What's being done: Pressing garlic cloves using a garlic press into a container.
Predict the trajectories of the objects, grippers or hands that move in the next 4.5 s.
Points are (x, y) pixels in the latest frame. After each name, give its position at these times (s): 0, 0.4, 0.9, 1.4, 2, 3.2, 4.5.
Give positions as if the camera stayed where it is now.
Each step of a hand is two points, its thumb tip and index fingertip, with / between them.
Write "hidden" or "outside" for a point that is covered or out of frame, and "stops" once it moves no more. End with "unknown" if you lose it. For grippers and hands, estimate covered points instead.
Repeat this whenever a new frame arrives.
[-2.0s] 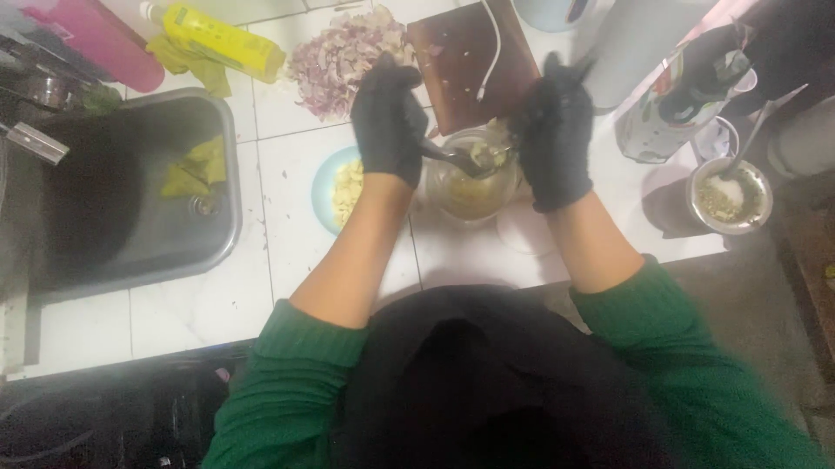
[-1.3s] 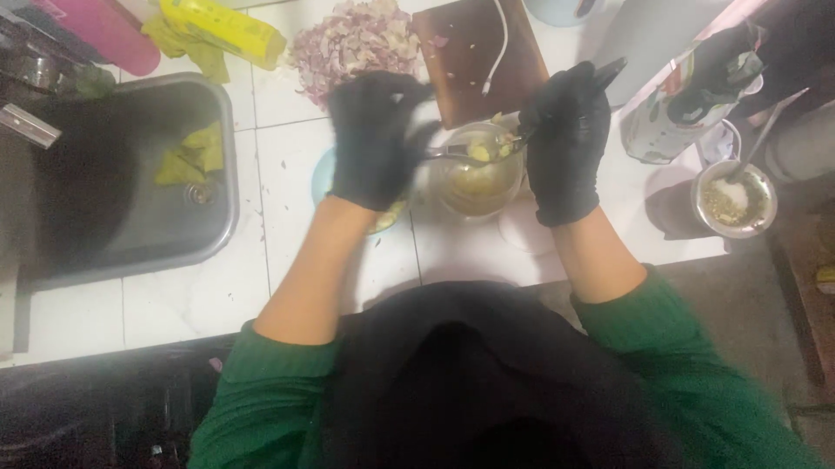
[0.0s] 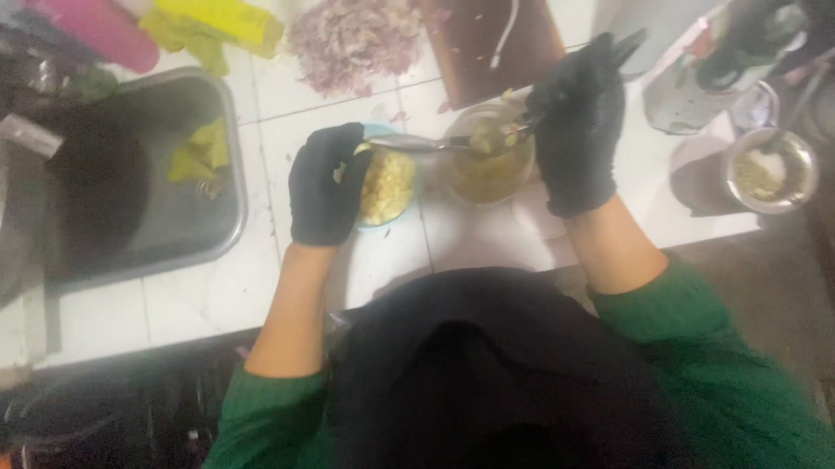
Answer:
metal garlic press: (498, 135) (512, 135) (500, 142) (501, 140) (498, 135) (476, 150) (478, 54)
peeled garlic clove: (361, 149) (417, 147) (486, 145) (488, 145) (484, 141) hidden hidden
left hand: (364, 155)/(356, 133) (471, 143)/(478, 143) (355, 136)/(344, 116) (353, 192)/(338, 190) (402, 143)/(385, 147) (430, 77)/(441, 30) (515, 67)/outside
right hand: (607, 47)/(568, 84) (590, 53)/(560, 86) (613, 41)/(576, 80) (611, 56)/(579, 90) (597, 55)/(560, 84) (529, 63)/(492, 77) (449, 129)/(449, 73)

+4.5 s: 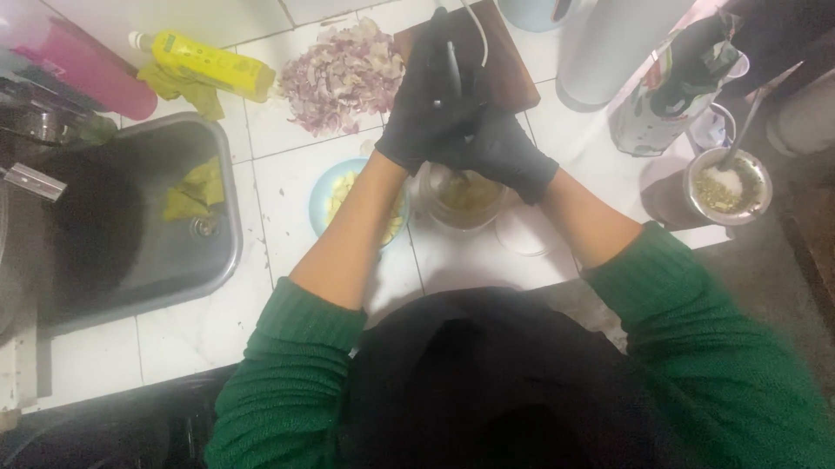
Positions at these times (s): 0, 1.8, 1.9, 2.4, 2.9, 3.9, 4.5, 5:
metal garlic press: (454, 89) hidden hidden (477, 78) (463, 82) (465, 70) (479, 85) (468, 96)
left hand: (488, 100)/(441, 15) (483, 46)/(472, 39) (484, 55)/(479, 37) (492, 94)/(472, 36) (505, 111)/(488, 58) (510, 111)/(490, 67) (500, 106)/(473, 68) (495, 116)/(464, 68)
right hand: (431, 154)/(430, 106) (427, 141)/(449, 70) (438, 142)/(456, 72) (465, 106)/(475, 66) (427, 80)/(437, 23) (438, 49)/(444, 36) (463, 68)/(456, 41) (465, 77)/(457, 68)

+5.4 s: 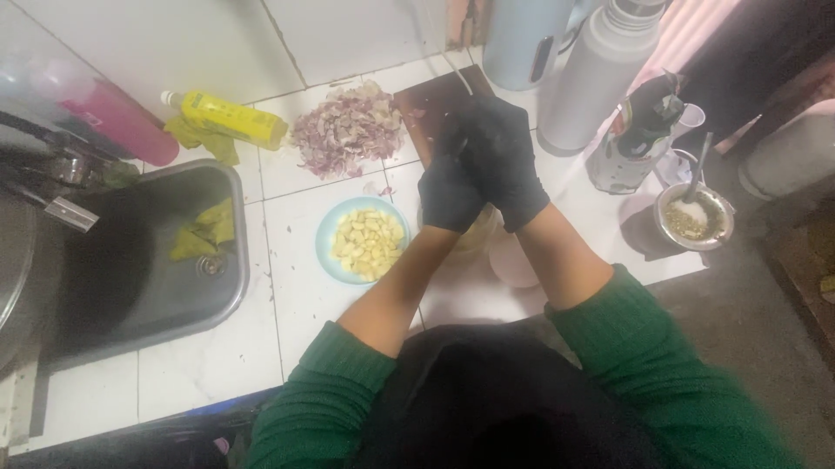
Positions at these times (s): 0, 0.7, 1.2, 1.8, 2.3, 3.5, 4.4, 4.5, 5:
metal garlic press: (462, 146) (467, 151) (461, 177) (451, 203) (454, 209) (471, 193) (452, 194) (454, 191) (456, 187)
left hand: (490, 162)/(467, 128) (484, 176)/(463, 123) (480, 168)/(468, 127) (409, 140)/(416, 133) (430, 158)/(425, 131) (344, 219)/(344, 207) (354, 245)/(350, 250) (354, 243)/(351, 248) (420, 222)/(427, 209)
right hand: (464, 131)/(456, 129) (464, 129)/(463, 108) (486, 121)/(481, 129) (512, 201)/(513, 206) (505, 233)/(484, 224) (519, 221)/(506, 216) (490, 240)/(487, 229) (493, 242)/(485, 224) (493, 236)/(488, 217)

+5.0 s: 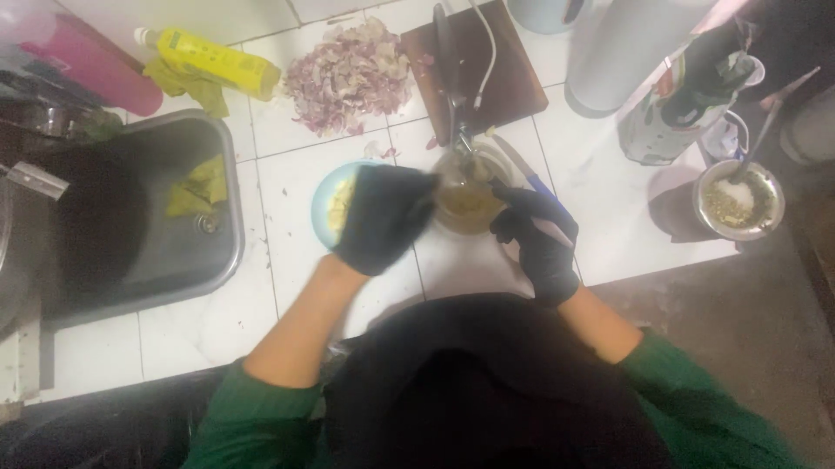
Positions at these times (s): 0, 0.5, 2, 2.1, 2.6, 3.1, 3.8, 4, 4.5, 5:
metal garlic press: (466, 156) (461, 148) (466, 168) (464, 168) (437, 112) (483, 181) (467, 164) (453, 166) (468, 174) (467, 162)
peeled garlic clove: hidden (450, 183) (473, 177) (471, 179) hidden hidden hidden hidden hidden hidden
peeled garlic clove: hidden hidden hidden (382, 205) hidden hidden (473, 176) (463, 177) hidden hidden
left hand: (425, 199)/(432, 184) (473, 186)/(480, 181) (370, 212)/(369, 212) (386, 211)/(381, 210) (484, 184)/(470, 190) (476, 179)/(473, 177) (448, 182)/(443, 130) (435, 77)/(376, 7) (506, 129)/(424, 30) (503, 116)/(454, 58)
right hand: (506, 214)/(501, 193) (501, 222)/(499, 218) (498, 226)/(497, 232) (495, 227)/(499, 235) (498, 238)/(496, 241) (496, 233)/(501, 242) (505, 223)/(501, 217) (497, 222)/(491, 216) (500, 208)/(490, 211) (466, 213)/(469, 172)

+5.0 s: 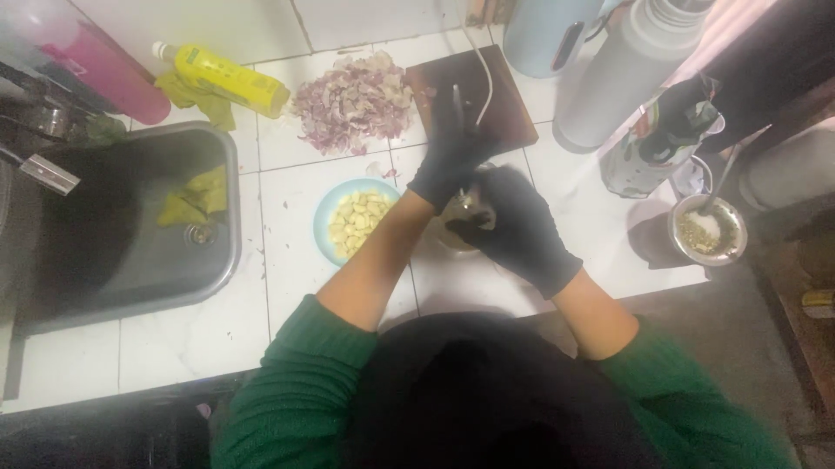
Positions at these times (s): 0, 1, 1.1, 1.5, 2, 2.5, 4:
metal garlic press: (465, 176) (463, 158) (465, 156) (474, 142) (477, 141) (475, 141) (474, 155)
left hand: (498, 137)/(455, 84) (465, 136)/(467, 104) (477, 147)/(461, 101) (489, 145)/(473, 95) (491, 193)/(496, 151) (492, 180)/(491, 131) (517, 167)/(478, 102)
right hand: (464, 220)/(468, 182) (435, 165)/(465, 101) (437, 163)/(471, 98) (439, 159)/(487, 80) (444, 137)/(478, 69) (442, 145)/(475, 75) (453, 105)/(456, 87)

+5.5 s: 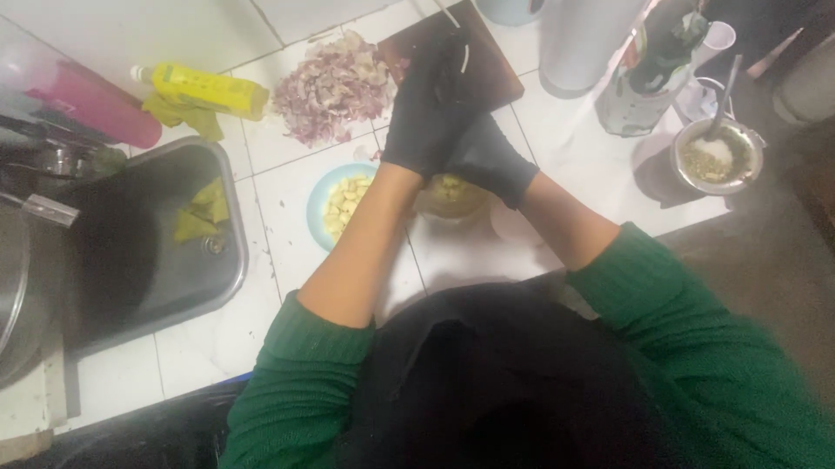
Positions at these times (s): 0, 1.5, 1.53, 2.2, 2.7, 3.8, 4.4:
metal garlic press: (459, 81) hidden hidden hidden hidden hidden (461, 122)
left hand: (477, 88)/(452, 39) (444, 74)/(446, 58) (442, 79)/(447, 60) (480, 91)/(442, 44) (467, 69)/(442, 51) (464, 65)/(457, 60) (483, 106)/(475, 72)
right hand: (413, 161)/(419, 92) (402, 153)/(431, 70) (403, 152)/(432, 69) (412, 150)/(427, 87) (417, 142)/(432, 89) (416, 138)/(438, 70) (447, 93)/(453, 55)

